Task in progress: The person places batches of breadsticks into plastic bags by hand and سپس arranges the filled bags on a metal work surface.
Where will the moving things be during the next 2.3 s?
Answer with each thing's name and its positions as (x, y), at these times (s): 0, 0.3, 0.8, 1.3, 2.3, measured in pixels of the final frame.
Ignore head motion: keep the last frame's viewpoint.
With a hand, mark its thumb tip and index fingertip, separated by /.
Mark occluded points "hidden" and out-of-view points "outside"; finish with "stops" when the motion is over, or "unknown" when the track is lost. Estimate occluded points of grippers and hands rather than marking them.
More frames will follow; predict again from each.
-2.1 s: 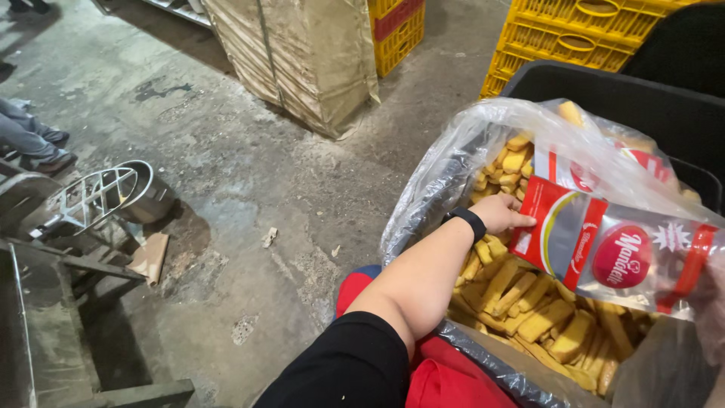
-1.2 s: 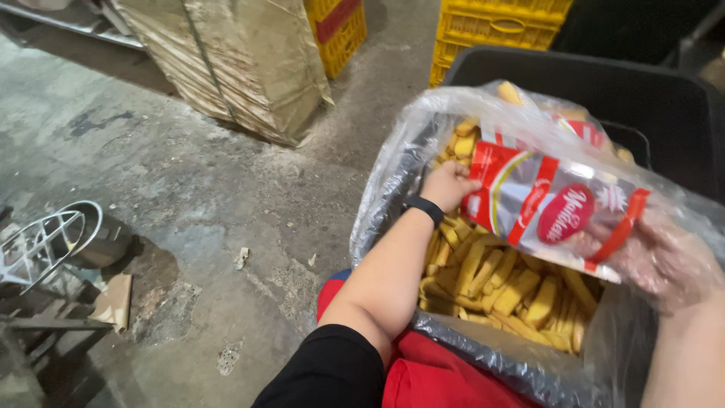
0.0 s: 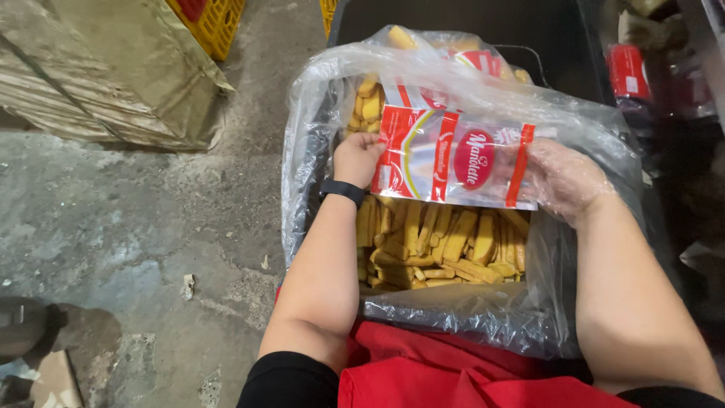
red and clear plastic bag: (455, 156) (459, 160) (457, 157) (509, 132) hidden
left hand: (384, 144)/(381, 141) (382, 145)/(378, 144) (374, 140)/(374, 146) (389, 118)/(377, 93) unknown
right hand: (527, 147)/(509, 152) (527, 146)/(509, 152) (539, 136)/(519, 143) (560, 112)/(521, 100) (494, 236)/(491, 227)

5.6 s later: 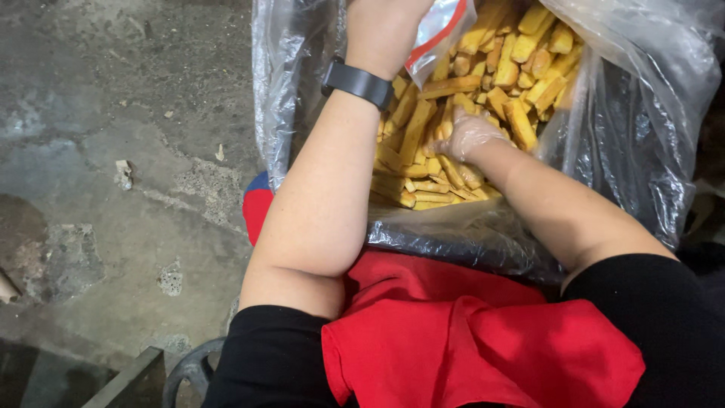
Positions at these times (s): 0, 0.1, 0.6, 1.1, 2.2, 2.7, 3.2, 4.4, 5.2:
red and clear plastic bag: hidden (441, 31) hidden hidden (408, 37) outside outside outside outside
bunch of yellow breadsticks: (451, 127) (452, 126) (453, 128) (446, 122) outside (462, 10) outside outside outside
right hand: (431, 149)/(458, 110) (433, 148)/(457, 117) (447, 145)/(467, 110) (438, 145)/(460, 110) outside outside (444, 57)/outside (422, 74)/outside (451, 55)/outside

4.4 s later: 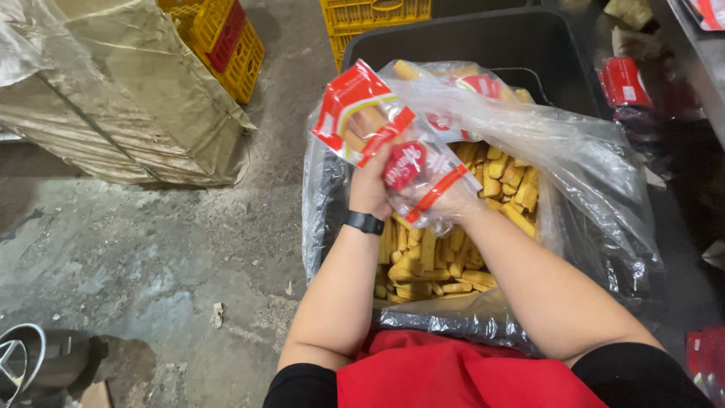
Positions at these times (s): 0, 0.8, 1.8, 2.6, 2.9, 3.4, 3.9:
red and clear plastic bag: (393, 147) (371, 140) (370, 140) (367, 141) (366, 142) (371, 139) (374, 142)
bunch of yellow breadsticks: (368, 128) (348, 132) (322, 134) stops
left hand: (385, 146)/(391, 135) (351, 135)/(359, 122) (326, 128)/(332, 116) (328, 129)/(334, 116) (328, 127)/(333, 116) (330, 125)/(337, 115) (331, 128)/(339, 118)
right hand: (396, 187)/(396, 146) (420, 174)/(424, 139) (460, 206)/(443, 196) (450, 223)/(446, 213) (457, 235)/(464, 219) (459, 233)/(472, 224) (450, 250)/(472, 253)

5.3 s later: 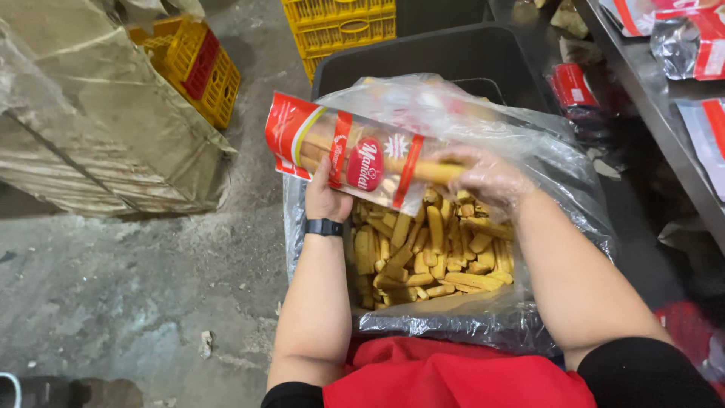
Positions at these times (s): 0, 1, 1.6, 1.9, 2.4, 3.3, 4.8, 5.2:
red and clear plastic bag: (349, 152) (378, 152) (414, 147) (413, 153) (423, 159) (397, 199) (396, 213) (399, 216)
bunch of yellow breadsticks: (321, 145) (358, 146) (392, 145) (393, 151) (400, 159) hidden hidden hidden
small bunch of yellow breadsticks: (428, 170) (398, 141) (425, 132) (423, 136) (428, 143) hidden hidden hidden
left hand: (326, 159)/(331, 141) (364, 166)/(355, 142) (341, 158)/(332, 147) (355, 165)/(354, 162) (350, 165)/(347, 167) (400, 194)/(395, 180) (394, 184)/(388, 194) (401, 189)/(395, 194)
right hand: (453, 186)/(434, 160) (463, 146)/(446, 142) (493, 126)/(475, 131) (500, 126)/(478, 134) (503, 119)/(484, 139) (453, 184)/(456, 129) (432, 206)/(429, 202) (431, 207)/(428, 199)

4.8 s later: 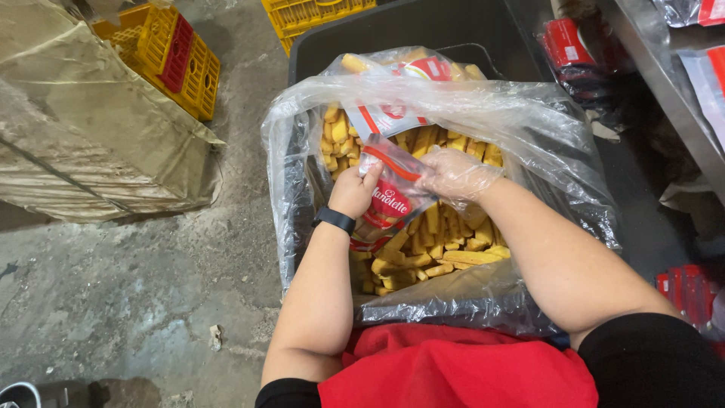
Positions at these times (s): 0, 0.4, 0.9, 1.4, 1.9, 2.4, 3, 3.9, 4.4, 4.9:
red and clear plastic bag: (387, 195) (391, 197) (393, 200) (398, 206) (401, 208) (387, 208) (376, 194) outside hidden hidden
left hand: (381, 166)/(376, 176) (388, 171)/(384, 176) (390, 173)/(390, 174) (392, 173)/(397, 168) (397, 179)/(399, 180) (376, 162)/(378, 164) (349, 143)/(350, 148) (351, 155)/(339, 143) (362, 157)/(344, 141) (357, 168)/(340, 152)
right hand: (421, 186)/(418, 181) (420, 187)/(417, 179) (414, 185)/(417, 181) (413, 188)/(413, 189) (403, 187)/(404, 183) (395, 188)/(399, 190) (389, 183)/(391, 194) unknown

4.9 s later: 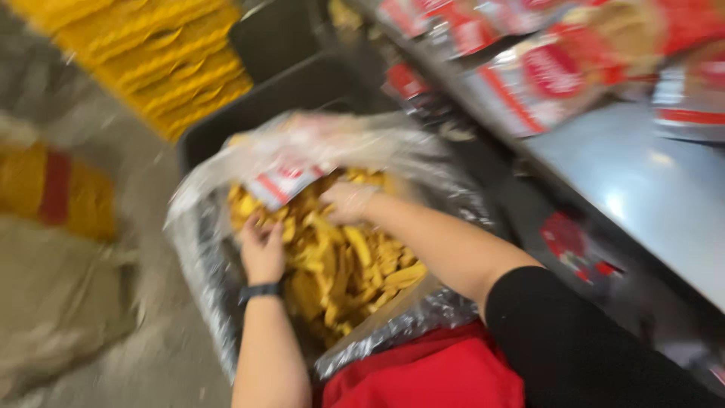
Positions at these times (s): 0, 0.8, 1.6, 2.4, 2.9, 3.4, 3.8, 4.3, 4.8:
red and clear plastic bag: (289, 178) (293, 176) (312, 146) (342, 204) (307, 207) (321, 209) (327, 229) (336, 210) (267, 219)
left hand: (278, 226)/(258, 215) (284, 212)/(279, 189) (311, 173)/(311, 173) (323, 204)/(322, 204) (312, 204)/(309, 209) (330, 206)/(330, 213) (331, 213)/(333, 213) (353, 222)/(353, 222) (326, 210)/(329, 210)
right hand: (333, 221)/(325, 209) (368, 196)/(368, 175) (361, 188)/(352, 142) (355, 173)/(362, 176) (336, 190)/(344, 188) (335, 202)/(331, 201) (335, 217)/(335, 217) (348, 187)/(353, 183) (309, 229)/(310, 205)

